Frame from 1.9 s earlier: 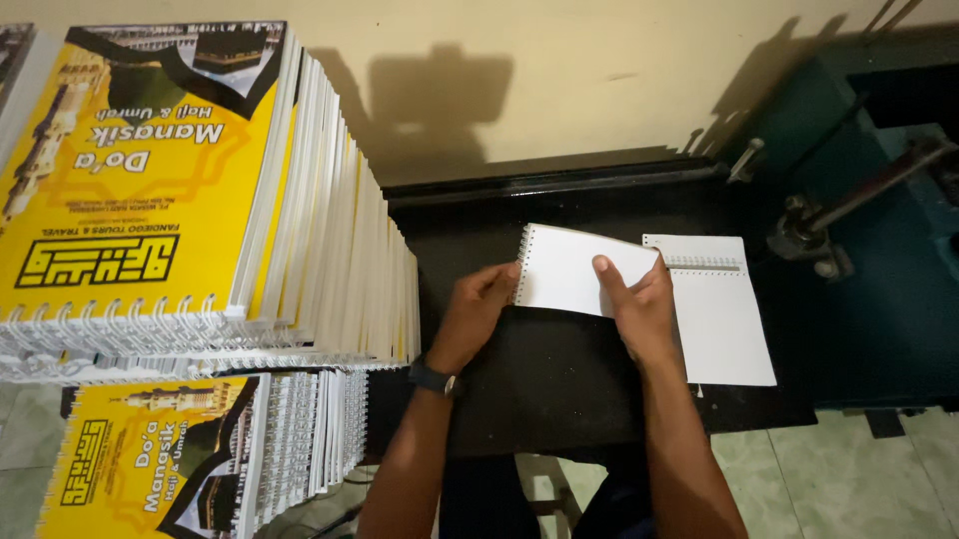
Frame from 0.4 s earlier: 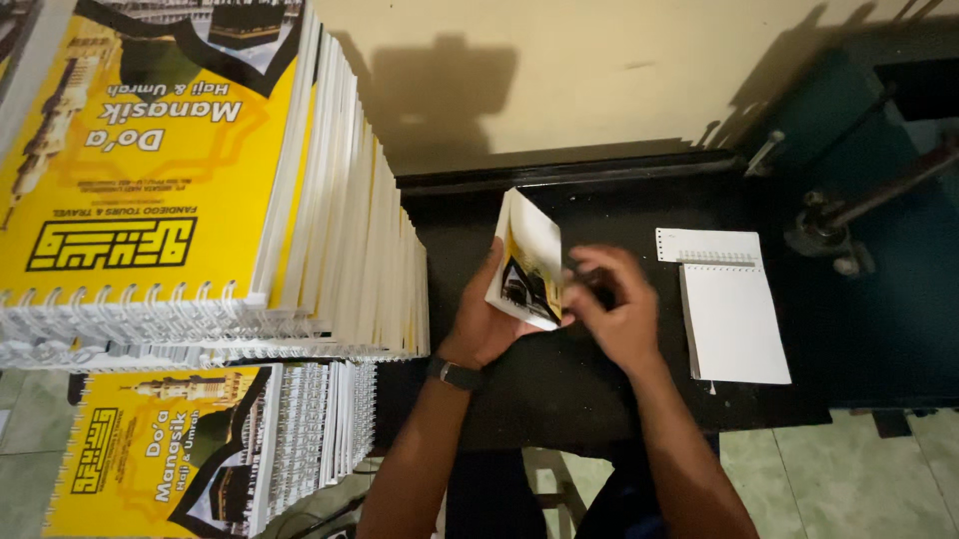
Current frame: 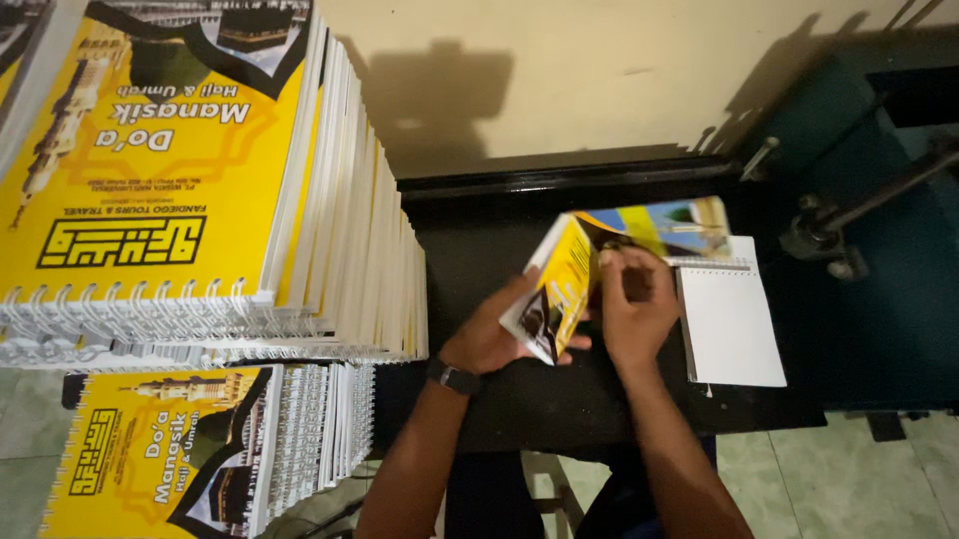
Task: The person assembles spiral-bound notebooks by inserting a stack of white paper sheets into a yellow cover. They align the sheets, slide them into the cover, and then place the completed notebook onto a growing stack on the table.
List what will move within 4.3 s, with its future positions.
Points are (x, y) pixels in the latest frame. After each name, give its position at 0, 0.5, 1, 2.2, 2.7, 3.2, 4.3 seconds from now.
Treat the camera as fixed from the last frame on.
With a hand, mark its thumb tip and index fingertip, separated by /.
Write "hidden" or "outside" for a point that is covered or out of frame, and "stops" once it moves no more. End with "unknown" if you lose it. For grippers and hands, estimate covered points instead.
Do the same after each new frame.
yellow spiral-bound notebook: (566, 284) (563, 300) (592, 332) (164, 442) (140, 445) stops
yellow spiral-bound notebook: (730, 323) (730, 323) (730, 323) (730, 323) (730, 323) (727, 322) (568, 309)
left hand: (537, 277)/(580, 298) (510, 270)/(583, 302) (588, 326)/(574, 278) (57, 510)/(22, 445) outside (521, 499)/(516, 508) (565, 275)/(549, 242)
right hand: (611, 259)/(626, 266) (617, 272)/(614, 268) (627, 277)/(619, 262) (591, 276)/(585, 272) (641, 318)/(677, 294) (695, 350)/(714, 323) (575, 262)/(572, 246)

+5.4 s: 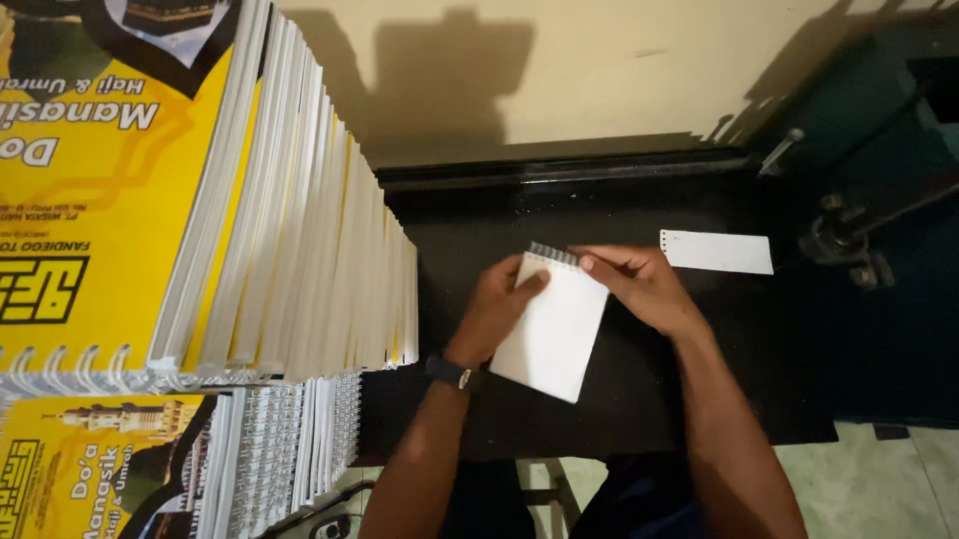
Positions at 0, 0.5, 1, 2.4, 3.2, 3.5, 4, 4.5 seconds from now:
yellow spiral-bound notebook: (551, 325) (560, 340) (547, 312) (538, 245) (539, 235) (539, 236) (535, 236) (548, 246)
left hand: (555, 284)/(550, 273) (566, 299)/(562, 287) (539, 260)/(540, 259) (525, 282)/(515, 257) (522, 300)/(524, 273) (523, 296)/(523, 268) (521, 293)/(518, 266) (508, 319)/(510, 271)
right hand: (584, 271)/(573, 258) (567, 288)/(562, 273) (579, 266)/(573, 253) (560, 301)/(556, 273) (561, 301)/(561, 270) (562, 297)/(562, 268) (560, 297)/(560, 267) (576, 291)/(606, 245)

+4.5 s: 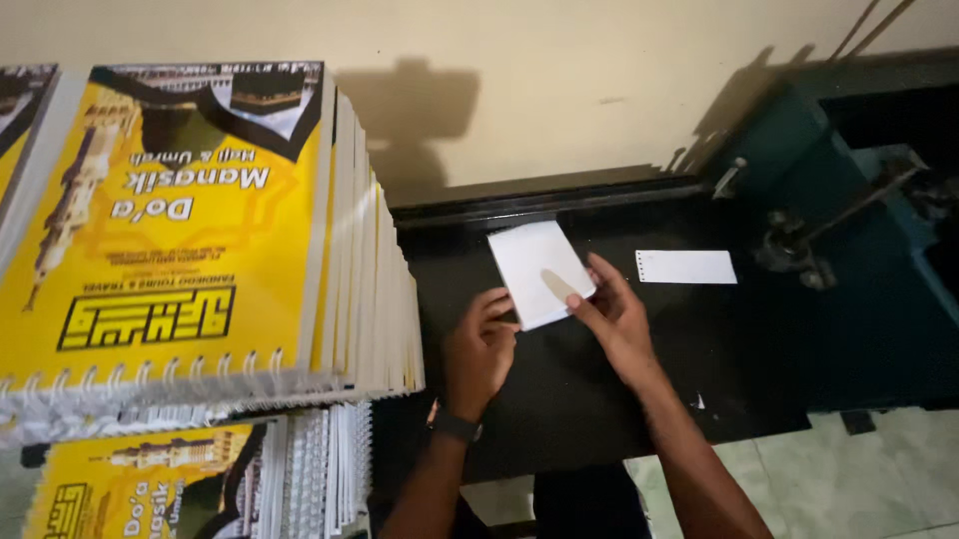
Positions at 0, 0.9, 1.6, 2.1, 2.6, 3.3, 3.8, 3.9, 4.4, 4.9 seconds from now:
yellow spiral-bound notebook: (541, 273) (557, 330) (565, 317) (569, 314) (575, 322) (573, 327) (574, 326) (577, 326) (584, 315) (580, 302)
left hand: (508, 343)/(506, 297) (500, 307)/(486, 289) (517, 317)/(519, 303) (515, 318)/(511, 305) (514, 318)/(517, 309) (526, 325)/(512, 311) (526, 335)/(517, 325) (530, 336)/(518, 326) (535, 343)/(523, 337) (530, 322)/(510, 309)
right hand: (569, 312)/(591, 269) (602, 302)/(598, 292) (598, 321)/(609, 285) (590, 317)/(599, 314) (595, 316)/(603, 312) (594, 319)/(605, 320) (593, 314)/(600, 308) (595, 315)/(603, 308) (607, 305)/(615, 302) (611, 304)/(617, 299)

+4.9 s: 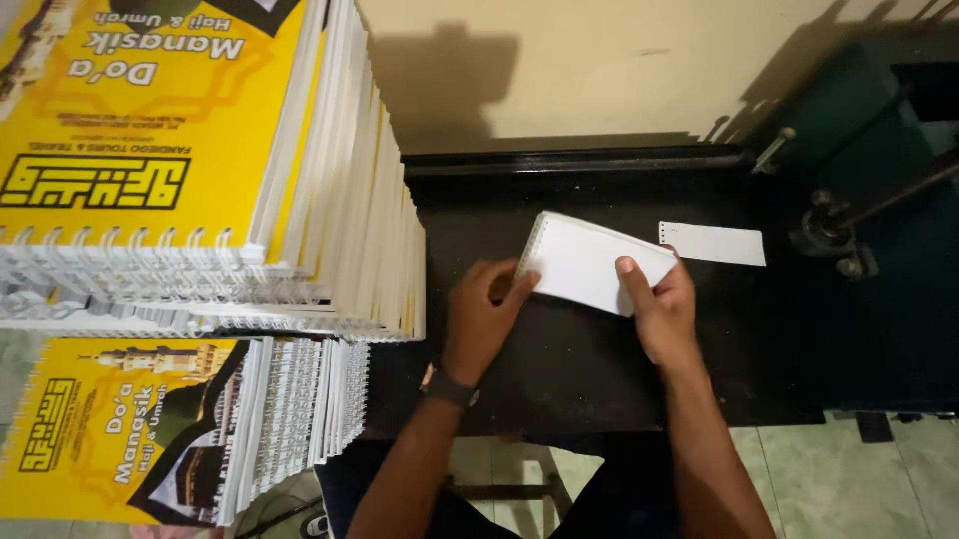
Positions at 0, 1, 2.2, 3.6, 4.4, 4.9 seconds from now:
yellow spiral-bound notebook: (595, 265) (554, 284) (591, 349) (153, 432) (139, 415) (144, 408)
left hand: (540, 279)/(521, 266) (556, 305)/(539, 261) (573, 349)/(566, 325) outside outside outside/(4, 383)
right hand: (627, 270)/(635, 266) (627, 268)/(661, 254) (650, 299)/(620, 303) outside/(238, 424) outside/(198, 425) (192, 526)/(205, 417)

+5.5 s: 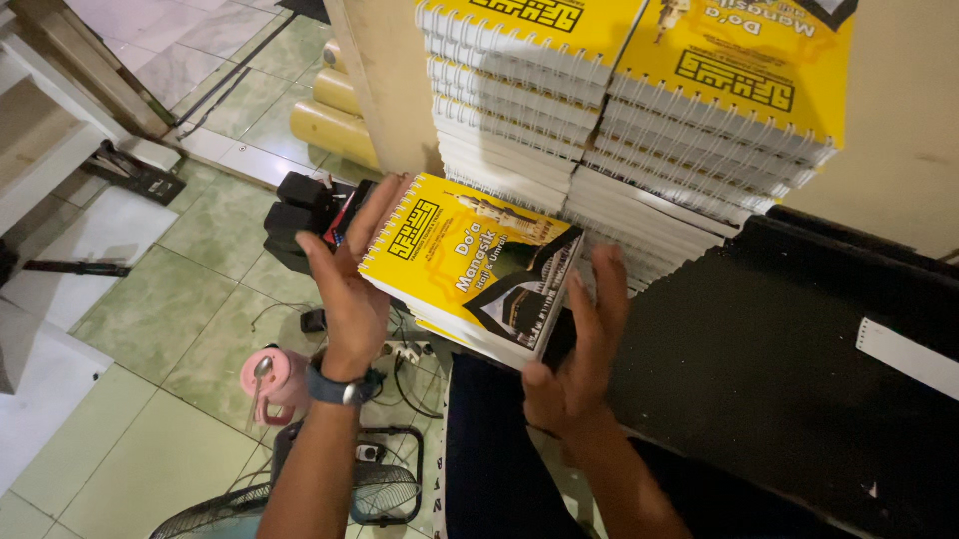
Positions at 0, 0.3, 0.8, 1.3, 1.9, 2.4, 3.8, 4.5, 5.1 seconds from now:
left hand: (310, 245)/(390, 185) (349, 225)/(410, 171) (358, 227)/(414, 181) (362, 241)/(415, 224) (365, 264)/(415, 252) (369, 262)/(413, 243) (388, 315)/(398, 267) (443, 337)/(394, 283) unknown
right hand: (527, 390)/(568, 286) (508, 384)/(566, 281) (504, 410)/(582, 288) (507, 421)/(581, 312) (513, 412)/(579, 315) (506, 406)/(585, 309) (522, 383)/(566, 339) (528, 389)/(568, 335) outside

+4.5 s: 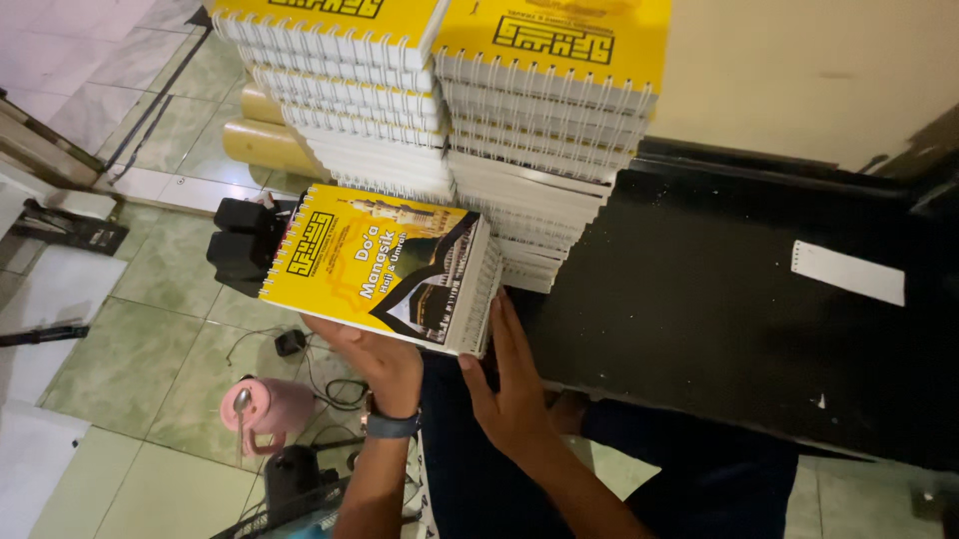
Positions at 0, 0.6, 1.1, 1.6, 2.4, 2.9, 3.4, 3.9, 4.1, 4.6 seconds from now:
right hand: (469, 371)/(500, 311) outside outside outside outside unknown

